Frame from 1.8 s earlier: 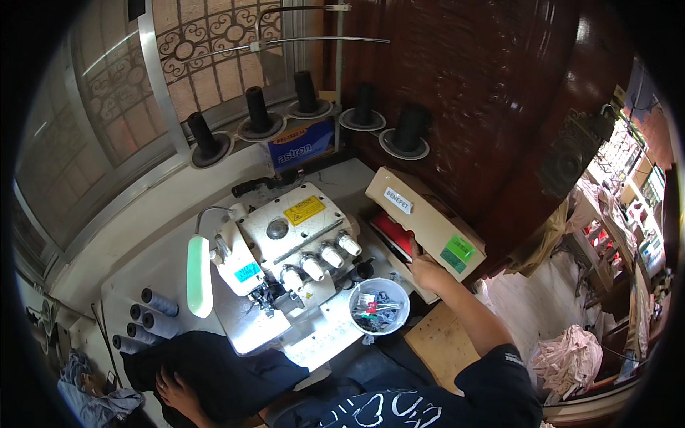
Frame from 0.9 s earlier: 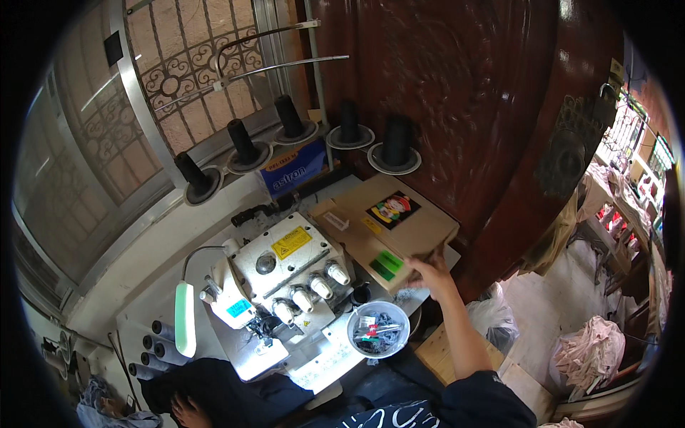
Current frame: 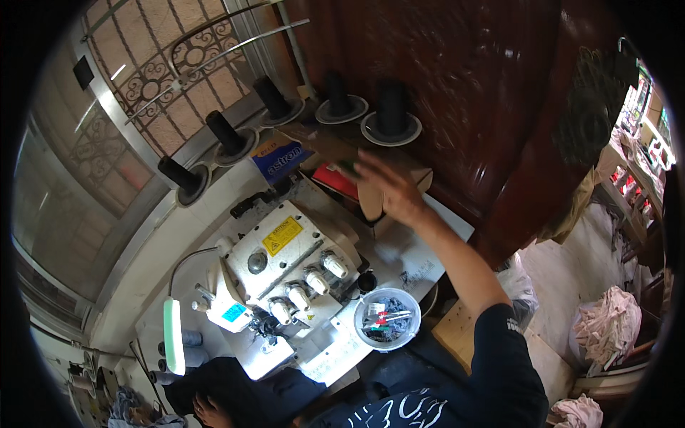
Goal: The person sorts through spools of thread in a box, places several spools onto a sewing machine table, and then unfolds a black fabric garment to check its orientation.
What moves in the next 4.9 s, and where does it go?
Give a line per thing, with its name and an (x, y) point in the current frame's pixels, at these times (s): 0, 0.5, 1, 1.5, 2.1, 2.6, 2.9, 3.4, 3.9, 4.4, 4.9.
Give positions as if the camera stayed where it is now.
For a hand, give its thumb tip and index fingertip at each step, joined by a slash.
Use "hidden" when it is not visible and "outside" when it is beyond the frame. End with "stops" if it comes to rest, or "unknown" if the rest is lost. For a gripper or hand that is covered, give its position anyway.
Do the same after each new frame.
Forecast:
brown cardboard box: (359, 180) (350, 181) (374, 183) stops
large round bucket: (430, 300) (430, 300) (430, 300) (430, 300) (415, 309) (414, 314) (401, 308) (394, 303) (404, 298) (402, 297) (391, 301)
left hand: (208, 395)/(197, 394) (208, 395)/(197, 393) (200, 395)/(186, 391) (221, 405)/(209, 407) (220, 404)/(208, 404) (225, 406)/(210, 408) (220, 408)/(204, 409) (210, 401)/(199, 399) (209, 402)/(198, 400) (254, 418)/(243, 414) (423, 367)/(423, 346)
right hand: (379, 189)/(358, 170) (385, 199)/(379, 194) (443, 247)/(424, 243) (425, 314)/(424, 305) (402, 331)/(405, 328) (424, 310)/(428, 312) (407, 333)/(410, 328) (388, 327)/(390, 327) (400, 325)/(400, 323) (397, 321)/(395, 323) (389, 323)/(387, 328)

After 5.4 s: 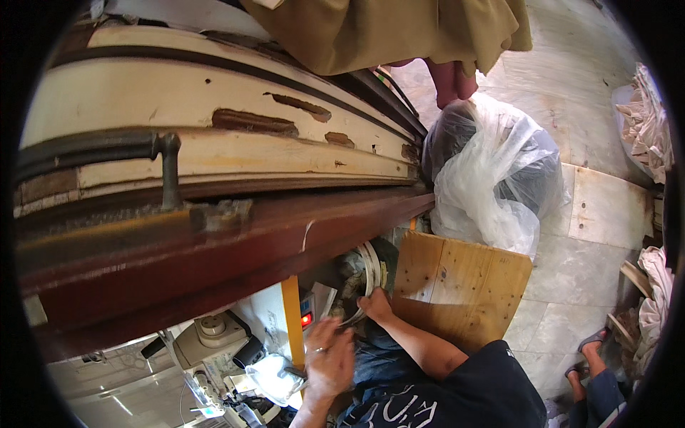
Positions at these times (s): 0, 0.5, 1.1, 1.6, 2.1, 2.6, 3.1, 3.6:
translucent plastic bag of dark fabric: (495, 173) (495, 173) (495, 173) (495, 173) (480, 176) (490, 178) (514, 264) hidden
left hand: (348, 347)/(344, 330) (297, 315)/(277, 306) (289, 331)/(270, 326) (297, 323)/(270, 313) (305, 301)/(267, 276) outside outside (295, 427)/outside
right hand: (360, 298)/(364, 303) (359, 301)/(369, 300) (367, 276)/(379, 272) (390, 317)/(382, 306) (526, 134)/(527, 133) (484, 192)/(488, 172) (423, 256)/(418, 246) (306, 422)/(294, 416)

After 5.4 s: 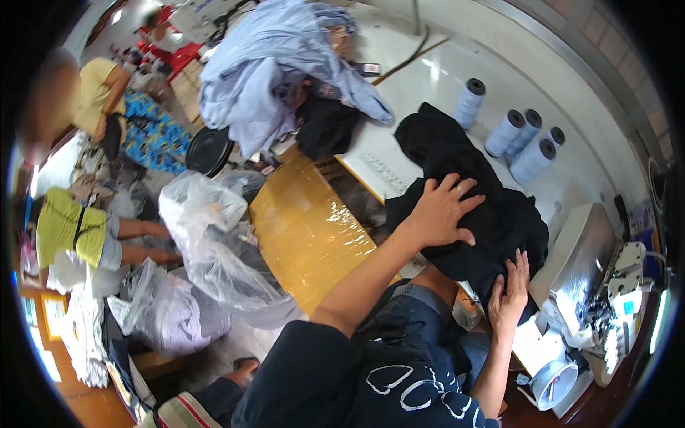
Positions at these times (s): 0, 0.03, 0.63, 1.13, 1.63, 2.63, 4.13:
bundle of black fabric: (471, 203) (467, 205) (460, 237) (490, 366) (520, 275) (510, 292) (510, 292)
black fabric garment: (326, 126) (326, 126) (326, 126) (326, 126) (326, 126) (375, 132) (511, 286)
left hand: (473, 235)/(480, 197) (471, 234)/(476, 196) (443, 246)/(475, 200) (505, 318)/(535, 311) (530, 208)/(570, 180) (360, 116)/(355, 113) (506, 245)/(519, 223)
right hand: (505, 278)/(508, 262) (505, 278)/(508, 262) (507, 292)/(515, 282) (500, 374)/(537, 349) (551, 335)/(562, 319) (502, 304)/(508, 293) (513, 318)/(525, 314)

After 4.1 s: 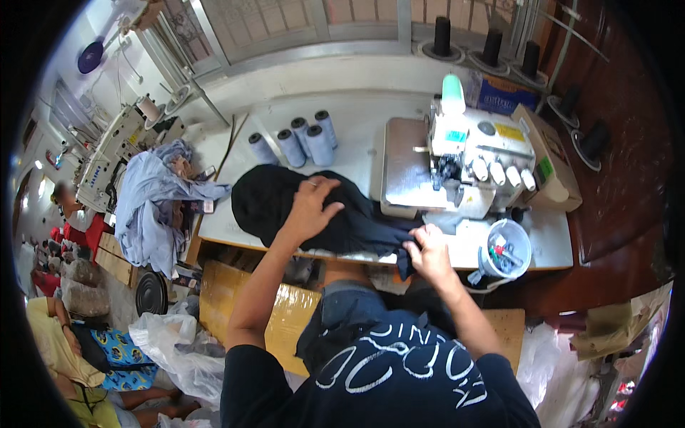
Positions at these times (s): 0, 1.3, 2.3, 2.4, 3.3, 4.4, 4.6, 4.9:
black fabric garment: (359, 227) (375, 235) (393, 223) (396, 220) (385, 269) (354, 202) (356, 198) (424, 227)
left hand: (339, 208)/(335, 188) (244, 170)/(247, 161) (275, 174)/(275, 163) (295, 189)/(288, 175) (437, 180)/(432, 161) (242, 104)/(250, 109) (238, 103)/(249, 110) (358, 211)/(335, 154)
right hand: (405, 247)/(410, 236) (514, 216)/(515, 202) (556, 185)/(549, 176) (563, 198)/(565, 185) (409, 221)/(442, 167) (502, 153)/(498, 140) (501, 156)/(499, 144) (532, 199)/(525, 173)

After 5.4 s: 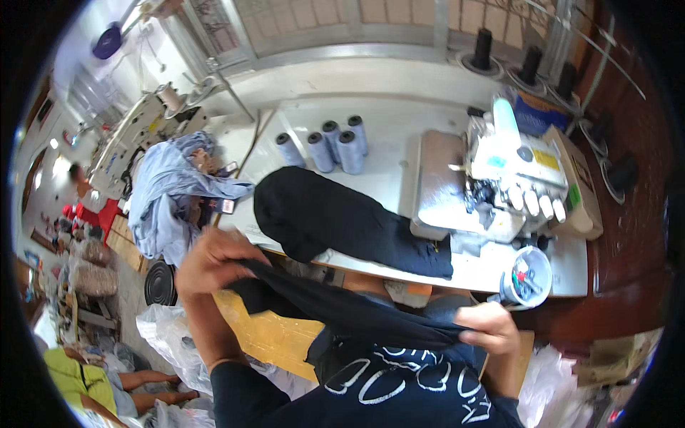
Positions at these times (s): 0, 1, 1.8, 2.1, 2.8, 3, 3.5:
bundle of black fabric: (337, 223) (297, 176) (390, 194) (338, 204) (465, 319) (512, 322) (598, 206)
black fabric garment: (348, 310) (379, 331) (379, 331) hidden hidden hidden hidden
left hand: (263, 270)/(271, 256) (355, 192)/(345, 160) (281, 254)/(294, 245) (366, 292)/(348, 229) (481, 299)/(479, 267) (500, 316)/(512, 264) (394, 225)/(393, 217)
right hand: (468, 337)/(470, 328) (309, 207)/(324, 162) (447, 179)/(424, 152) (346, 236)/(358, 186) (438, 361)/(503, 271) (517, 352)/(544, 281) (616, 213)/(610, 206)

